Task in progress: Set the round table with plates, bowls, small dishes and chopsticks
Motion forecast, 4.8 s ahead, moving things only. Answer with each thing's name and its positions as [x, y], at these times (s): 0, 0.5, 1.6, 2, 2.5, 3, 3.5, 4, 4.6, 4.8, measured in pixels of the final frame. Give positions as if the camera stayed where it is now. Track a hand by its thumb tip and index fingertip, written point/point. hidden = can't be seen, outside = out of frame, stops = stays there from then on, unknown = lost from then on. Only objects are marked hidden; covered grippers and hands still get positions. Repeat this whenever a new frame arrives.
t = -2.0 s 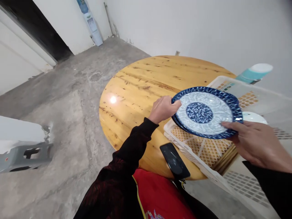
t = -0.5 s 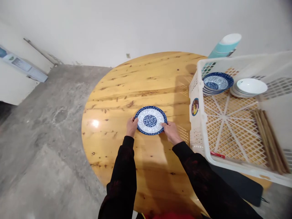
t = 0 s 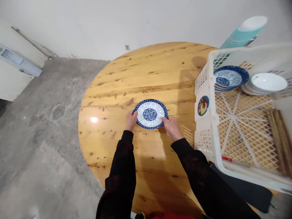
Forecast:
blue and white patterned plate: [150, 114] [152, 110] [151, 108] [152, 106] [153, 106] [148, 135] [154, 176] [140, 171] stops
right hand: [160, 118]/[161, 119] [164, 113]/[164, 113] [159, 114]/[159, 117] [162, 112]/[163, 110] [167, 111]/[167, 109] [165, 147]/[170, 146] [169, 190]/[175, 187] [154, 185]/[159, 182] [154, 185]/[158, 182] [153, 186]/[157, 183]

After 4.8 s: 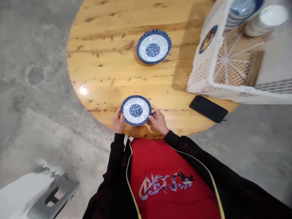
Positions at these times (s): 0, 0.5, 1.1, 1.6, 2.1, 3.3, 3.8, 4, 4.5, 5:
blue and white patterned plate: [136, 111] [133, 111] [133, 112] [130, 107] stops
left hand: [124, 114]/[124, 108] [119, 113]/[119, 109] [117, 119]/[117, 118] [117, 108]/[117, 110] [118, 106]/[117, 109] [111, 103]/[112, 107] [108, 105]/[109, 107] [108, 105]/[109, 107] [119, 73]/[119, 77] [135, 47]/[132, 49]
right hand: [149, 116]/[152, 114] [144, 116]/[148, 116] [144, 117]/[145, 117] [144, 111]/[142, 114] [145, 110]/[144, 115] [148, 113]/[146, 114] [147, 115]/[145, 116] [148, 116]/[146, 116] [151, 94]/[152, 95] [164, 59]/[163, 62]

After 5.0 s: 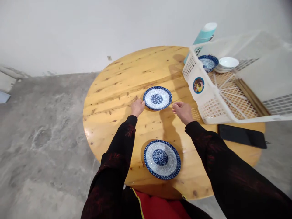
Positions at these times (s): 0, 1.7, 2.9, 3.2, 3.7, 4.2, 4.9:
blue and white patterned plate: [157, 98] [109, 124] [108, 120] stops
left hand: [144, 102]/[142, 104] [100, 121]/[96, 123] [98, 118]/[98, 119] [86, 131]/[87, 132] [86, 138]/[88, 139] [84, 119]/[86, 119] [90, 112]/[91, 114]
right hand: [172, 105]/[172, 106] [117, 130]/[118, 132] [112, 129]/[111, 133] [109, 137]/[108, 139] [110, 142]/[109, 144] [107, 139]/[105, 140] [114, 132]/[112, 134]

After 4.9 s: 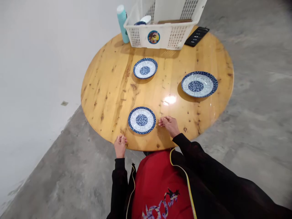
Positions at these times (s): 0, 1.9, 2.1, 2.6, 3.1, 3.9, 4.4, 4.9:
blue and white patterned plate: [145, 69] [120, 93] [111, 101] [103, 103] stops
left hand: [124, 136]/[125, 137] [110, 99]/[110, 101] [101, 106]/[100, 109] [94, 105]/[93, 107] [94, 103]/[93, 106] [89, 122]/[91, 123] [78, 112]/[80, 114] [93, 100]/[93, 102]

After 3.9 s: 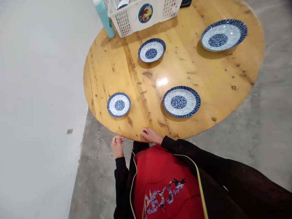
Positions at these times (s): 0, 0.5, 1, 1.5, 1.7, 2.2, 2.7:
blue and white patterned plate: [119, 105] [119, 105] [118, 106] [117, 104] [116, 103] [113, 102] [110, 99]
left hand: [118, 135]/[120, 135] [99, 131]/[102, 132] [107, 110]/[109, 113] [107, 103]/[107, 106] [108, 103]/[107, 106] [109, 101]/[107, 104] [110, 102]/[106, 104]
right hand: [143, 134]/[143, 136] [130, 117]/[130, 119] [126, 112]/[125, 113] [125, 111]/[123, 113] [125, 111]/[123, 114] stops

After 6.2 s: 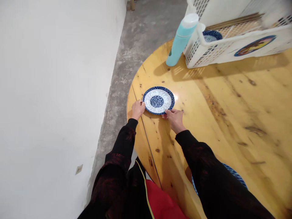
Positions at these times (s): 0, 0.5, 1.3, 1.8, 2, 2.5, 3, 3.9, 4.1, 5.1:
right hand: [163, 110]/[165, 112] [161, 109]/[164, 111] [162, 108]/[163, 111] [163, 110]/[163, 116] [161, 132]/[159, 133] [151, 184]/[149, 183] [160, 207]/[160, 201] [187, 210]/[178, 202] [191, 212]/[181, 206] outside

